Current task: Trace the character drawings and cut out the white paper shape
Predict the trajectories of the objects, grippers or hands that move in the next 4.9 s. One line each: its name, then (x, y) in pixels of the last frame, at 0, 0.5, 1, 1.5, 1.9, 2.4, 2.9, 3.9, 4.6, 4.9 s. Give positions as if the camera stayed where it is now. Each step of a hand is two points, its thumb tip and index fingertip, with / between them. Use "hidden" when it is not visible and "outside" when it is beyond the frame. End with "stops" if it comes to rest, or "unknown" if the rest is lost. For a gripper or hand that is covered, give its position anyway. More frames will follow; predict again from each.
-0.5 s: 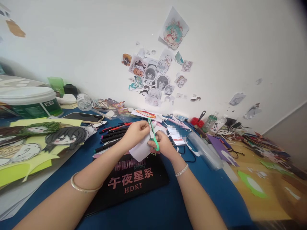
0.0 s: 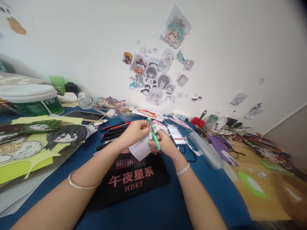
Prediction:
green scissors: (154, 134) (154, 133) (154, 134) (153, 135) (153, 135) (154, 135) (161, 130) (174, 136) (174, 130) (173, 126)
white paper sheet: (142, 145) (143, 145) (143, 145) (142, 146) (142, 146) (143, 145) (145, 141) (146, 140) (145, 140) (150, 143)
left hand: (148, 129)/(146, 132) (149, 128)/(147, 133) (148, 130)/(146, 133) (147, 131)/(145, 134) (147, 132)/(144, 135) (147, 130)/(143, 134) (154, 129)/(152, 130) (145, 130)/(142, 126) (147, 131)/(140, 129) (149, 135)/(144, 131)
right hand: (147, 143)/(151, 137) (148, 142)/(152, 136) (147, 144)/(152, 137) (147, 145)/(150, 137) (148, 146)/(150, 137) (148, 142)/(152, 138) (152, 136)/(155, 126) (175, 143)/(176, 141) (168, 132)/(174, 124) (171, 133)/(173, 124)

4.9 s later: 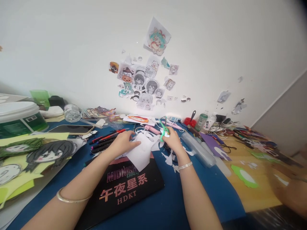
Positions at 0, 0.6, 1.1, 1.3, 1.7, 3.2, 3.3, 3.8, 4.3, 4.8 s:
white paper sheet: (142, 149) (136, 135) (143, 156) (143, 154) (149, 140) (140, 128) (140, 137) (147, 133) (149, 138) (151, 134)
left hand: (141, 142)/(136, 138) (135, 128)/(137, 124) (145, 171)/(149, 172) (145, 171)/(149, 171) (149, 160)/(148, 157) (120, 117)/(132, 125) (118, 119)/(132, 127) (127, 121)/(129, 122) (147, 141)/(141, 151) (152, 140)/(150, 142)
right hand: (163, 137)/(164, 128) (157, 130)/(156, 129) (159, 130)/(158, 125) (156, 135)/(158, 127) (158, 134)/(161, 126) (157, 129)/(156, 128) (156, 130)/(155, 128) (159, 130)/(160, 124) (160, 130)/(163, 127) (161, 129)/(164, 126)

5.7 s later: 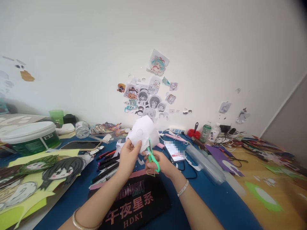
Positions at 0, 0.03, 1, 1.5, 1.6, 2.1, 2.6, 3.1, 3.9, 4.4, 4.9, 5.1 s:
white paper sheet: (143, 134) (144, 134) (145, 135) (146, 134) (146, 134) (146, 134) (147, 135) (150, 140) stops
left hand: (143, 141)/(141, 137) (144, 141)/(141, 137) (145, 142)/(142, 137) (147, 143)/(143, 139) (147, 143)/(144, 139) (147, 143)/(144, 139) (148, 143)/(145, 140) (148, 143)/(147, 141) (150, 146)/(148, 144) (149, 146)/(148, 144) (146, 144)/(145, 148) (145, 144)/(143, 150)

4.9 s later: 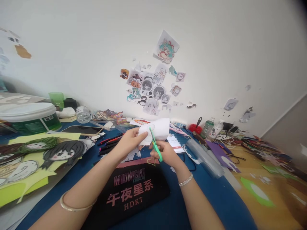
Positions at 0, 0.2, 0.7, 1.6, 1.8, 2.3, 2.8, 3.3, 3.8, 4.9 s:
left hand: (150, 134)/(148, 137) (148, 134)/(145, 139) (147, 129)/(144, 141) (141, 127)/(140, 133) (155, 139)/(150, 151) (154, 136)/(148, 140) (149, 134)/(141, 144) (151, 134)/(144, 144) stops
right hand: (149, 154)/(150, 150) (148, 156)/(150, 152) (148, 155)/(149, 151) (149, 155)/(151, 151) (151, 147)/(153, 146) (149, 150)/(150, 148) (147, 153)/(149, 150) (149, 150)/(148, 147) (150, 151)/(149, 148) (149, 153)/(150, 150)

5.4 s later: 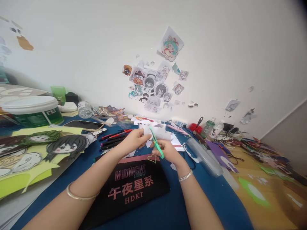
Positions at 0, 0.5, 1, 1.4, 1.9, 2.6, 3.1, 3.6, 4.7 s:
white paper sheet: (154, 132) (154, 131) (152, 131) (149, 132) (147, 133) (149, 128) (151, 128) (151, 127) (148, 133)
right hand: (151, 153)/(152, 149) (150, 150)/(152, 147) (150, 151)/(150, 146) (150, 153)/(150, 148) (150, 155)/(151, 150) (149, 149)/(150, 143) (150, 149)/(152, 144) (150, 151)/(152, 145) (150, 151)/(151, 147)

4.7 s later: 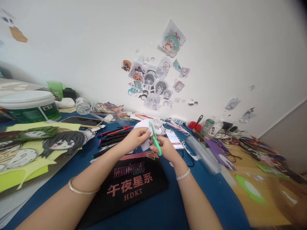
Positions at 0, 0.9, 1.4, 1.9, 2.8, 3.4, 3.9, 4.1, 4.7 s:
white paper sheet: (148, 130) (149, 126) (149, 128) (151, 130) (151, 131) (150, 131) (149, 131) (138, 133) (138, 133)
small white paper cutout: hidden hidden hidden hidden hidden hidden hidden (150, 139) (154, 144)
left hand: (153, 133)/(147, 140) (153, 132)/(149, 140) (154, 132)/(150, 141) (153, 132)/(148, 141) (152, 134)/(147, 142) (152, 135)/(145, 142) (151, 136)/(143, 142) (153, 139)/(145, 145) (160, 147)/(153, 156)
right hand: (149, 148)/(151, 144) (149, 148)/(149, 142) (149, 149)/(149, 143) (149, 150)/(150, 143) (149, 151)/(150, 146) (149, 151)/(151, 147) (149, 152)/(150, 148) (151, 147)/(152, 144) (157, 146)/(155, 141)

